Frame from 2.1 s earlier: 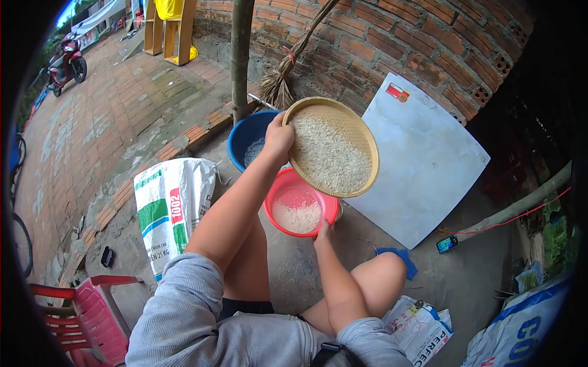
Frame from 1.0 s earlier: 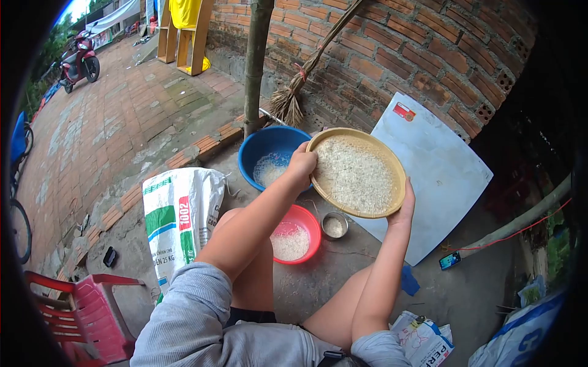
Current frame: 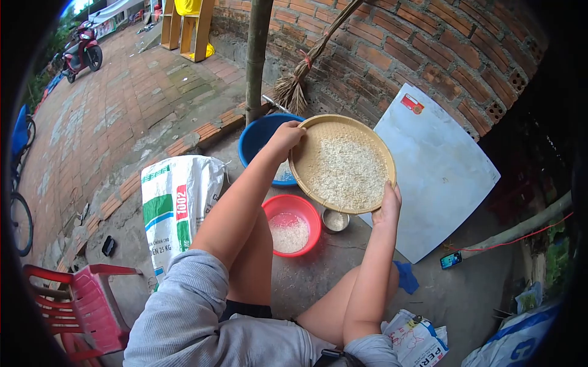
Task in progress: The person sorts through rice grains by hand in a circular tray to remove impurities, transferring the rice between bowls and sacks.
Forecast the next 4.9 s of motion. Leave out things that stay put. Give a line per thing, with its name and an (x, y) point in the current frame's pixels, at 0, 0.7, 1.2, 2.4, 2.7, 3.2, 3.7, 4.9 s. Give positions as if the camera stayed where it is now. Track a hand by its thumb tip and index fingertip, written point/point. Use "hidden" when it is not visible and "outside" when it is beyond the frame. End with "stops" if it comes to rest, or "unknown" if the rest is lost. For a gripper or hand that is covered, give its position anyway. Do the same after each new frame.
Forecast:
round woven tray: (343, 164) (325, 179) (349, 180) (359, 191) (363, 180) (375, 191) (383, 186) (388, 196)
left hand: (307, 129)/(308, 128) (358, 186)/(360, 178) (351, 209)/(353, 205) (303, 150)/(310, 151) (307, 146)/(305, 145) (334, 173)/(341, 177) (336, 142)/(338, 153) (354, 158)/(362, 154)
right hand: (390, 180)/(384, 172) (374, 187)/(368, 179) (387, 196)/(385, 187) (385, 206)/(390, 203) (384, 202)/(390, 198) (393, 216)/(397, 217) (404, 211)/(405, 205) (398, 226)/(408, 214)

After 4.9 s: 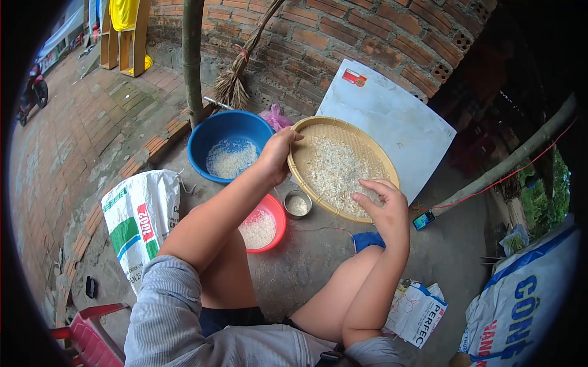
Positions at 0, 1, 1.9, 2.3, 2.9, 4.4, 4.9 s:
round woven tray: (343, 169) hidden (316, 136) (278, 131) (233, 169) (301, 157) (357, 159)
right hand: (358, 195)/(366, 182) (373, 171)/(374, 167) (360, 165)/(360, 165) (312, 176)/(320, 166) (322, 159)/(287, 147) (339, 166)/(330, 157) (390, 177)/(384, 167)

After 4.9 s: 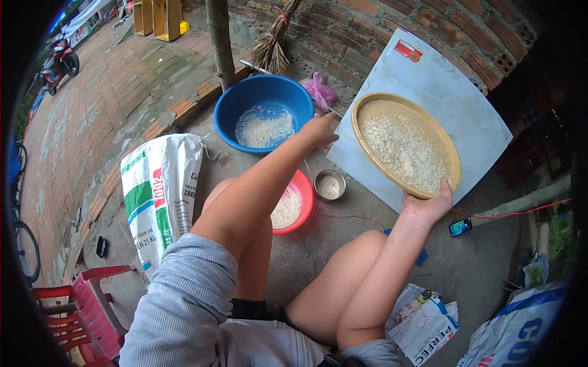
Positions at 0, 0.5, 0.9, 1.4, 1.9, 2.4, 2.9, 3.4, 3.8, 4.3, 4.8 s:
round woven tray: (406, 146) (393, 147) (346, 156) (356, 157) (395, 158) (401, 158) (407, 156) (404, 156) (403, 152) (381, 145) (404, 193)
left hand: (336, 135)/(334, 117) (342, 108)/(344, 99) (347, 181)/(353, 165) (355, 171)/(361, 165) (354, 119)/(355, 109) (337, 124)/(337, 120) (341, 143)/(340, 141) (349, 156)/(348, 150) (348, 93)/(367, 112) (334, 106)/(344, 98) (355, 146)/(366, 133)
right hand: (444, 178)/(438, 163) (440, 188)/(430, 168) (413, 193)/(399, 171) (420, 197)/(405, 174) (439, 195)/(430, 175) (441, 190)/(434, 172) (443, 188)/(435, 172) (441, 187)/(433, 174) (444, 185)/(436, 170) (442, 173)/(459, 174) (393, 232)/(400, 213)

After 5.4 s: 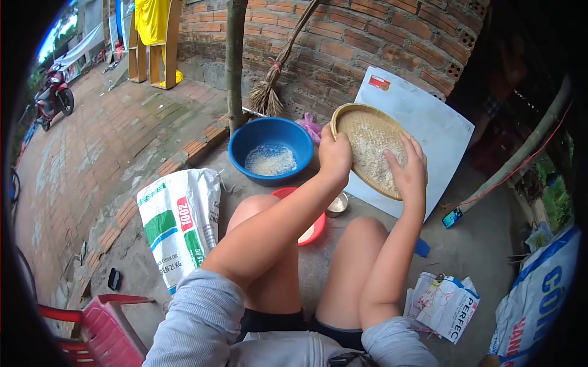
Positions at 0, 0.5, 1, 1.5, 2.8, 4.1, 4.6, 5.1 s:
round woven tray: (372, 151) (310, 155) (244, 109) (243, 106) (265, 158) (292, 182) (284, 160) (277, 166)
red plastic bowl: (300, 218) (300, 218) (300, 218) (292, 217) (318, 154) (293, 144) (275, 126) (262, 147)
small metal bowl: (336, 203) (336, 203) (336, 203) (336, 203) (336, 203) (336, 203) (336, 202) (323, 163)
left hand: (340, 136)/(339, 123) (260, 154)/(263, 143) (208, 118)/(205, 115) (233, 98)/(216, 91) (240, 132)/(240, 133) (266, 154)/(266, 156) (256, 139)/(252, 138) (263, 152)/(255, 160)
right hand: (387, 155)/(397, 140) (305, 157)/(301, 150) (292, 103)/(291, 90) (306, 229)/(309, 234) (326, 186)/(320, 184) (345, 190)/(335, 199) (339, 208)/(345, 211) (330, 168)/(332, 169)

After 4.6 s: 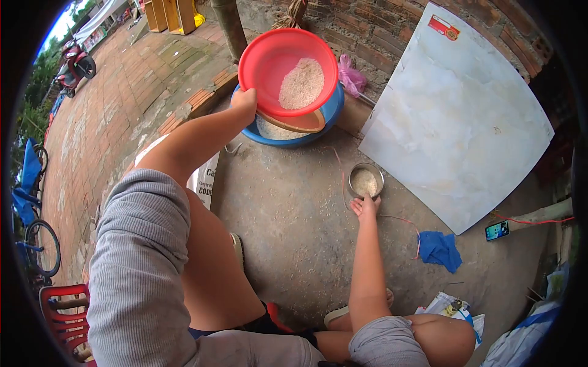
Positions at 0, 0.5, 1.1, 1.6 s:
red plastic bowl: (288, 72) (274, 97) (284, 98) (288, 94)
small metal bowl: (366, 181) (353, 128) (356, 135) (351, 164)
left hand: (252, 92)/(250, 90) (271, 106)/(262, 117) (275, 94)/(266, 113) (276, 100)/(271, 110)
right hand: (365, 192)/(374, 195) (359, 139)/(364, 140) (365, 146)/(366, 145) (358, 173)/(363, 172)

